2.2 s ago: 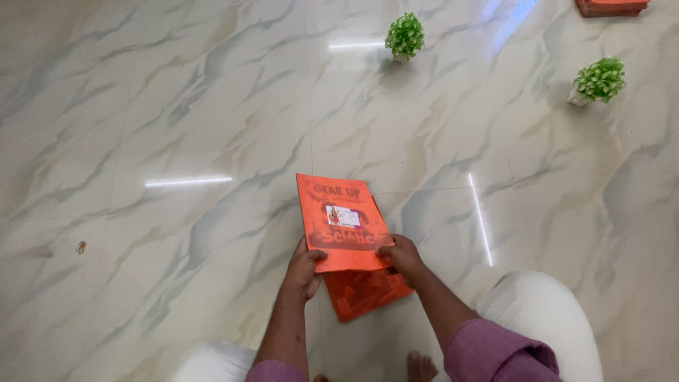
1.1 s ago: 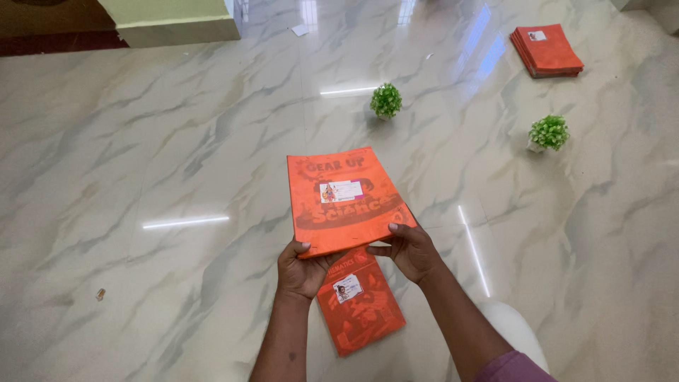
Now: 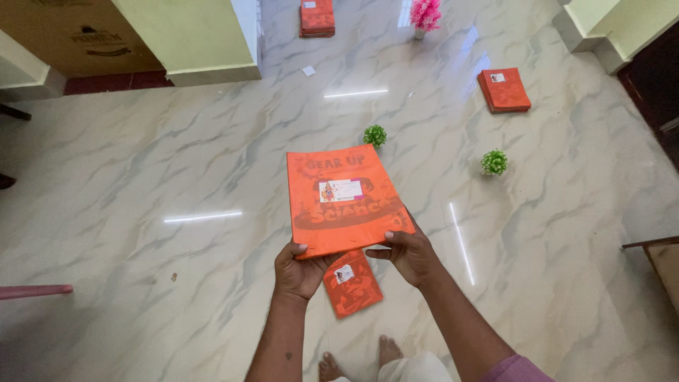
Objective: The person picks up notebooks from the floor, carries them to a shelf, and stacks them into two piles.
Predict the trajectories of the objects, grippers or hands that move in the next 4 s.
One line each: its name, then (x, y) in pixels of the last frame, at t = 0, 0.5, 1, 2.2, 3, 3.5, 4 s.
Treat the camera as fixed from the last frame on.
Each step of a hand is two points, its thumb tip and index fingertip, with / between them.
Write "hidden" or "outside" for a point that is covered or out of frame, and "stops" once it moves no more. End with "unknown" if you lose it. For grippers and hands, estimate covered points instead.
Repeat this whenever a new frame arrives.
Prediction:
orange Gear Up Science notebook bunch: (346, 198) (354, 194) (354, 179) (365, 145) (375, 148) (423, 174) (510, 216)
left hand: (304, 243)/(320, 218) (307, 246)/(325, 218) (306, 229)/(325, 201) (327, 191)/(334, 166) (327, 201)/(343, 175) (360, 221)/(382, 194) (428, 259)/(452, 227)
right hand: (388, 233)/(380, 210) (403, 230)/(399, 200) (406, 221)/(400, 189) (402, 195)/(399, 177) (401, 214)/(399, 196) (434, 244)/(433, 221) (510, 302)/(503, 270)

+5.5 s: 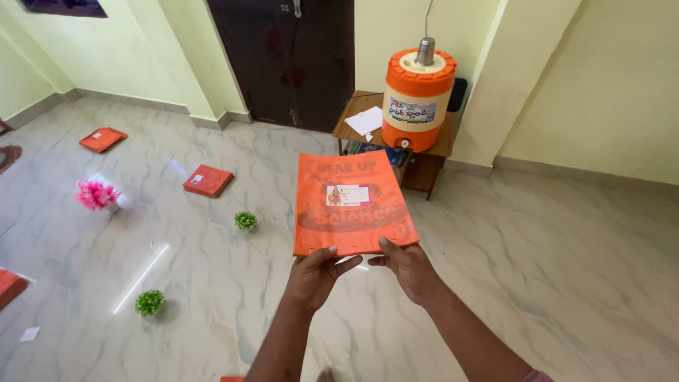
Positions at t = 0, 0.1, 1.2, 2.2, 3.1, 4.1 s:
orange Gear Up Science notebook bunch: (351, 201) (363, 192) (401, 136) (497, 123) (548, 102) (584, 78)
left hand: (332, 247)/(334, 226) (343, 237)/(348, 218) (370, 162)/(380, 153) (463, 147)/(472, 140) (511, 121)/(522, 116) (546, 89)/(560, 89)
right hand: (384, 235)/(374, 226) (395, 230)/(384, 222) (411, 170)/(412, 167) (507, 154)/(505, 151) (553, 132)/(549, 134) (577, 110)/(576, 112)

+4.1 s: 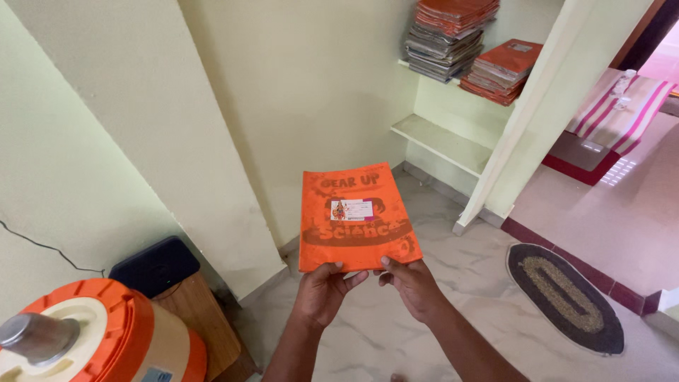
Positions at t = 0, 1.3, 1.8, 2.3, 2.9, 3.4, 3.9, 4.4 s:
orange Gear Up Science notebook bunch: (355, 215) (407, 116) (395, 120) (397, 103) (403, 85) (401, 41) (399, 24) (411, 6)
left hand: (339, 260)/(344, 239) (394, 145)/(397, 135) (370, 146)/(380, 137) (363, 132)/(374, 122) (375, 113)/(383, 102) (376, 60)/(382, 52) (364, 27)/(348, 24) (379, 19)/(379, 15)
right hand: (387, 257)/(380, 251) (438, 145)/(428, 143) (417, 155)/(413, 154) (416, 144)/(412, 143) (426, 125)/(420, 125) (417, 68)/(414, 72) (400, 51)/(424, 37) (406, 33)/(425, 13)

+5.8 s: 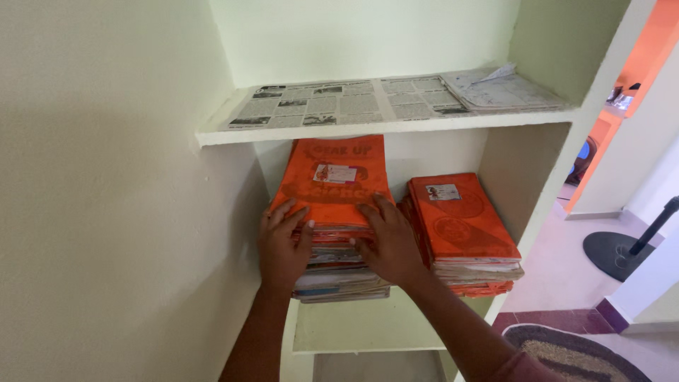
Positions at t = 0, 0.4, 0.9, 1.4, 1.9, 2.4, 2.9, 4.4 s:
left hand: (310, 222)/(304, 210) (326, 229)/(309, 204) (337, 247)/(311, 208) (394, 298)/(364, 251) (482, 325)/(459, 266) (596, 380)/(570, 301) outside/(663, 348) outside
right hand: (353, 239)/(362, 204) (369, 272)/(383, 217) (400, 320)/(410, 260) (456, 356)/(471, 295) (545, 377)/(576, 313) outside outside outside

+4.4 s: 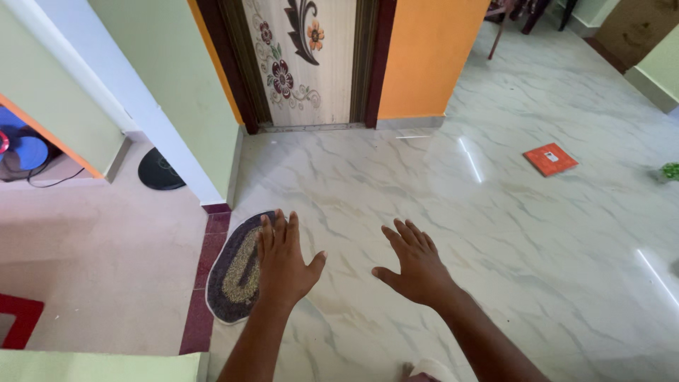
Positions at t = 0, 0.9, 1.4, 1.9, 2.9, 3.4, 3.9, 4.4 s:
left hand: (322, 252)/(290, 211) (403, 210)/(379, 167) (440, 210)/(419, 168) (469, 203)/(454, 159) (484, 168)/(493, 133) (528, 149)/(541, 116) (563, 148)/(574, 116) (571, 142)/(581, 114)
right hand: (376, 273)/(388, 228) (448, 241)/(463, 212) (495, 236)/(511, 210) (512, 232)/(535, 206) (523, 209)/(564, 188) (559, 185)/(602, 168) (588, 179)/(626, 167) (597, 171)/(633, 162)

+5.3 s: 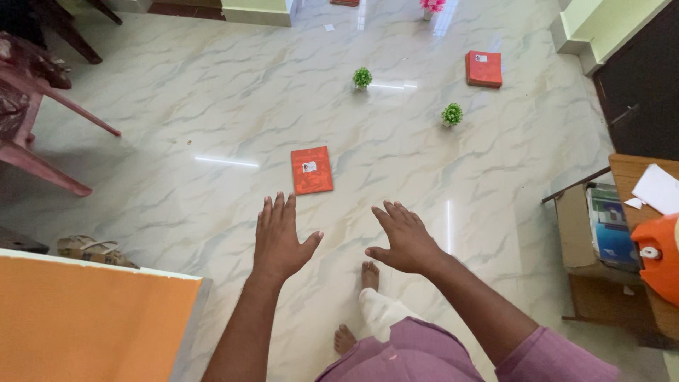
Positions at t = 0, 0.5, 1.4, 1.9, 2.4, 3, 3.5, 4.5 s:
left hand: (319, 234)/(288, 194) (323, 180)/(295, 145) (303, 151)/(281, 125) (290, 148)/(276, 127) (297, 149)/(285, 130) (301, 162)/(287, 149) (305, 184)/(294, 173) (312, 211)/(302, 207)
right hand: (370, 253)/(377, 208) (365, 189)/(370, 151) (350, 159)/(359, 131) (330, 154)/(345, 131) (328, 155)/(340, 137) (326, 162)/(337, 157) (332, 184)/(340, 185) (340, 216)/(348, 206)

